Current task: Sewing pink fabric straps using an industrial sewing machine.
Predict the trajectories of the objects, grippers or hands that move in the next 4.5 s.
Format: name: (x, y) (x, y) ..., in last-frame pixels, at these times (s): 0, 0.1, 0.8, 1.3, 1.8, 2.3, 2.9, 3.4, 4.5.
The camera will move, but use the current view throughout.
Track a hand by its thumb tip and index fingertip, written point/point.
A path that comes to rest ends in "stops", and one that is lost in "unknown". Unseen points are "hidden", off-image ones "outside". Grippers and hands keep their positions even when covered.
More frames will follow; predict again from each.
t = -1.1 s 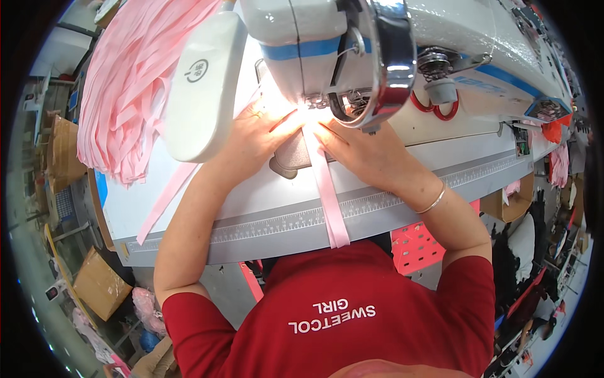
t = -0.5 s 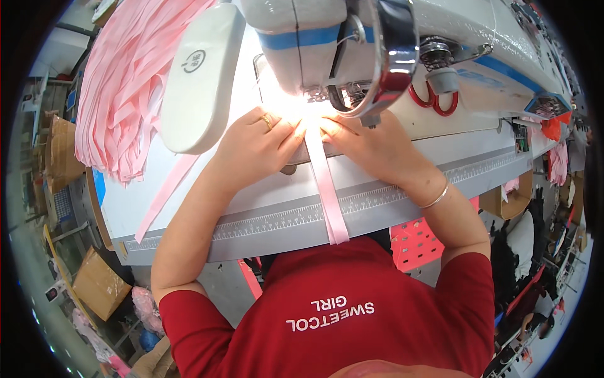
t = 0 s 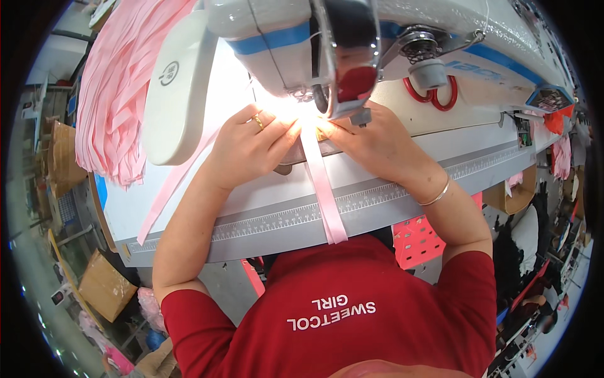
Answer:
pink fabric strap: (317, 170) (318, 170) (318, 169) (314, 169) (318, 172) (317, 172) (314, 171) (309, 162) (314, 150)
left hand: (282, 138)/(295, 125) (282, 139)/(296, 125) (283, 139)/(295, 118) (283, 135)/(297, 114) (285, 135)/(299, 115) (281, 133)/(295, 115) (283, 137)/(297, 120) (275, 132)/(284, 116) (271, 124)/(275, 107)
right hand: (335, 140)/(329, 133) (335, 140)/(330, 132) (334, 140)/(336, 136) (333, 143)/(322, 133) (334, 140)/(318, 128) (332, 120)/(335, 113) (321, 111)/(336, 101) (365, 151)/(379, 145) (550, 203)/(554, 194)

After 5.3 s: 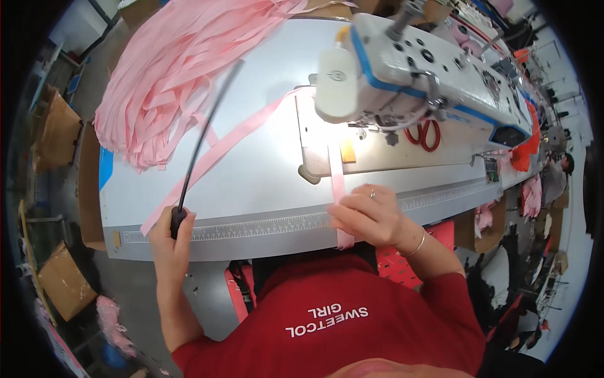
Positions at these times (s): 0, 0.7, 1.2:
long black-handled screwdriver: (199, 148) (252, 127) (257, 127)
white sewing machine lamp: (337, 85) (355, 87) (342, 84)
left hand: (189, 212)/(186, 218) (209, 165)/(187, 157) (212, 159)/(190, 148)
right hand: (329, 223)/(332, 208) (325, 117)/(339, 85) (321, 142)/(361, 102)

